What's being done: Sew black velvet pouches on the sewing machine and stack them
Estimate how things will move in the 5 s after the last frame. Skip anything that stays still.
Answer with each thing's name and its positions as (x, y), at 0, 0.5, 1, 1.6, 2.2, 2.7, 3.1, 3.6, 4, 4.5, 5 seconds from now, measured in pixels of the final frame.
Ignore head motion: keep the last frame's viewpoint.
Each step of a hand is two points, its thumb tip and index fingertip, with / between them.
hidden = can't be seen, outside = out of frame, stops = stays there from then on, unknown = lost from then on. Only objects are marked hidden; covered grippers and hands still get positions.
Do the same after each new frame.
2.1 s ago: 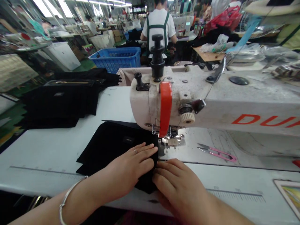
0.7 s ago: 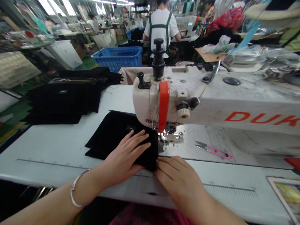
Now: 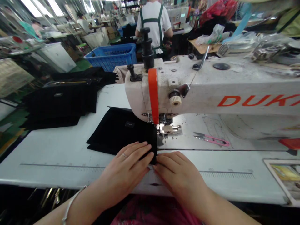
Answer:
black velvet pouch: (124, 133) (125, 133) (124, 133) (122, 127) (125, 113) (124, 110) (116, 167) (119, 168) (123, 173) (129, 175) (129, 172)
left hand: (143, 170)/(153, 156) (149, 163)/(156, 160) (149, 165)/(155, 164) (148, 155)/(155, 155) (151, 131)/(154, 132) unknown
right hand: (158, 170)/(154, 169) (160, 172)/(154, 170) (160, 173)/(156, 173) (160, 163)/(153, 157) (162, 148)/(156, 139) (161, 145)/(155, 139) (162, 146)/(155, 141) (161, 146)/(155, 142) (161, 147)/(155, 144) (161, 148)/(154, 145) (168, 214)/(167, 224)

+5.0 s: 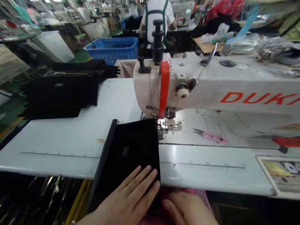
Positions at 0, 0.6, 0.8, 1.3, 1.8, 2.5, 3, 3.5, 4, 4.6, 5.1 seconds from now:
black velvet pouch: (130, 164) (129, 169) (130, 171) (130, 169) (131, 165) stops
left hand: (148, 208)/(160, 186) (148, 214)/(159, 205) (146, 218)/(159, 211) (149, 216)/(159, 207) (153, 180)/(162, 163) (145, 213)/(157, 206) (142, 208)/(156, 212) (146, 215)/(152, 212) (145, 209)/(151, 213) (142, 211)/(154, 208) (144, 216)/(153, 211)
right hand: (166, 202)/(165, 212) (152, 209)/(148, 220) (152, 212)/(149, 224) (147, 223)/outside (160, 219)/(158, 215) outside/(153, 221) (158, 213)/(155, 221) (158, 216)/(159, 222) (164, 218)/(163, 223) (160, 215)/(155, 214) (157, 219)/outside

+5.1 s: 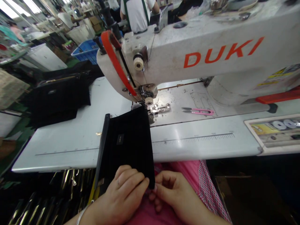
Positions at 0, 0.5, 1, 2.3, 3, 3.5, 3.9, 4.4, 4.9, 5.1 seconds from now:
black velvet pouch: (125, 149) (124, 149) (125, 140) (123, 117) (122, 113) (123, 103) (123, 96) (123, 96) (113, 128) (117, 131)
left hand: (142, 187)/(149, 182) (143, 183)/(149, 181) (147, 152)/(154, 137) (140, 134)/(147, 133) (142, 134)/(147, 136) (143, 119)/(147, 121) (143, 110)/(147, 111) (143, 109)/(146, 110) (136, 121)/(143, 115) (134, 121)/(143, 116)
right hand: (150, 186)/(154, 193) (157, 181)/(153, 179) (153, 165)/(150, 170) (153, 142)/(150, 144) (152, 141)/(145, 138) (152, 132)/(145, 124) (152, 126)/(146, 118) (152, 125)/(146, 119) stops

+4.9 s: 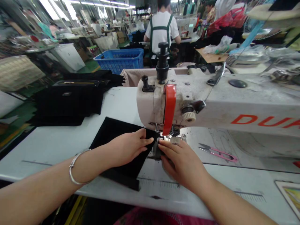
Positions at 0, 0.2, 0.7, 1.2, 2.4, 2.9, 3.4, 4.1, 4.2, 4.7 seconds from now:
black velvet pouch: (120, 150) (124, 154) (122, 156) (129, 178) (128, 166) (129, 145) (131, 131) (132, 120) (131, 126) (132, 127)
left hand: (146, 145)/(154, 140) (144, 145)/(155, 141) (145, 147)/(156, 142) (151, 152)/(159, 142) (155, 198)/(163, 184) (155, 170)/(160, 162) (158, 152)/(161, 145) (153, 145)/(155, 140) (155, 147)/(157, 144) (154, 146)/(158, 143)
right hand: (164, 156)/(158, 148) (163, 156)/(158, 148) (163, 156)/(158, 147) (166, 156)/(159, 150) (176, 182)/(160, 173) (172, 162)/(159, 157) (171, 153)/(161, 144) (170, 145)/(175, 149) (170, 147)/(177, 152) (166, 150)/(162, 147)

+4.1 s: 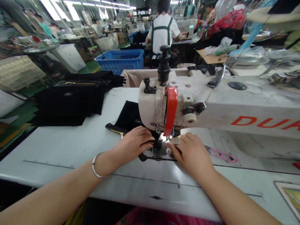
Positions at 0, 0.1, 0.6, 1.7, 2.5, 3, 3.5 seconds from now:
black velvet pouch: (132, 121) (131, 127) (133, 128) (133, 124) (131, 123) stops
left hand: (153, 146)/(155, 141) (155, 149)/(157, 145) (155, 147)/(158, 144) (156, 139)/(159, 141) (155, 137)/(158, 139) stops
right hand: (170, 146)/(175, 150) (170, 149)/(177, 153) (166, 151)/(162, 149) (167, 145)/(162, 144) (166, 142)/(164, 144) stops

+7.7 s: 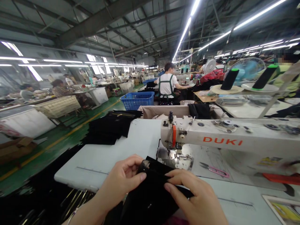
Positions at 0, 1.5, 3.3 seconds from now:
black velvet pouch: (152, 195) (153, 195) (142, 162)
left hand: (147, 176)/(148, 171) (149, 178)/(151, 178) (165, 147)/(164, 143)
right hand: (170, 184)/(169, 187) (164, 184)/(161, 185) (165, 166)/(160, 162)

